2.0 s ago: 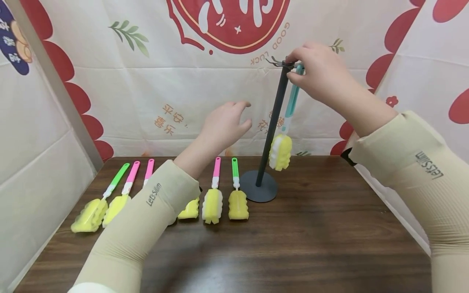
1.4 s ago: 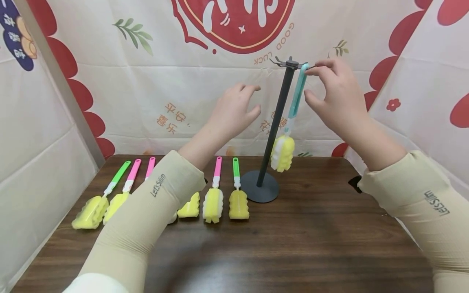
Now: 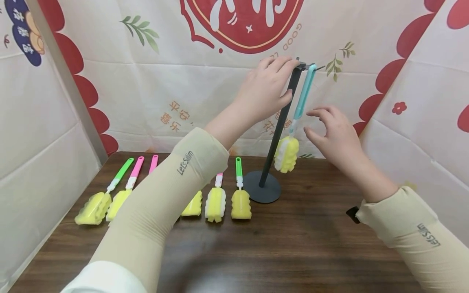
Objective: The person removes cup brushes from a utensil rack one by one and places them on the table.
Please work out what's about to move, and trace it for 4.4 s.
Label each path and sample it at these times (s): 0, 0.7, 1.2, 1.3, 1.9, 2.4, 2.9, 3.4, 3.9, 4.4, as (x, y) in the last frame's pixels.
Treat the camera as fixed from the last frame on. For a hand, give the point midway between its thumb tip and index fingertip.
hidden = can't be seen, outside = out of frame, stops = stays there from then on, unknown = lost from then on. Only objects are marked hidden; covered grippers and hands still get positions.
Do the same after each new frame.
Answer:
teal-handled sponge cup brush: (295, 123) (295, 123) (295, 123) (295, 123) (292, 125) (289, 126) (291, 126) (298, 123) (301, 123) (307, 129)
right hand: (314, 122) (313, 121) (310, 120) (308, 120) (299, 126) (292, 131) (293, 133) (299, 130) (304, 129) (308, 136)

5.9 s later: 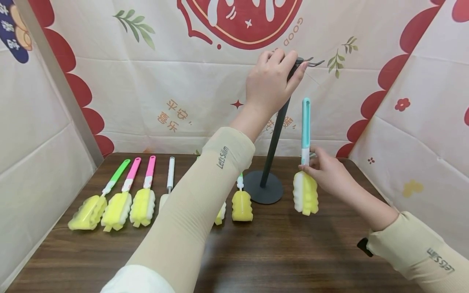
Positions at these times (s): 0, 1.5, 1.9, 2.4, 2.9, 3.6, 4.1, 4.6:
teal-handled sponge cup brush: (306, 158) (301, 176) (299, 180) (296, 181) (294, 181) (292, 182) (292, 186) (290, 188)
right hand: (310, 161) (306, 174) (303, 177) (302, 179) (300, 179) (297, 180) (296, 184) (296, 188)

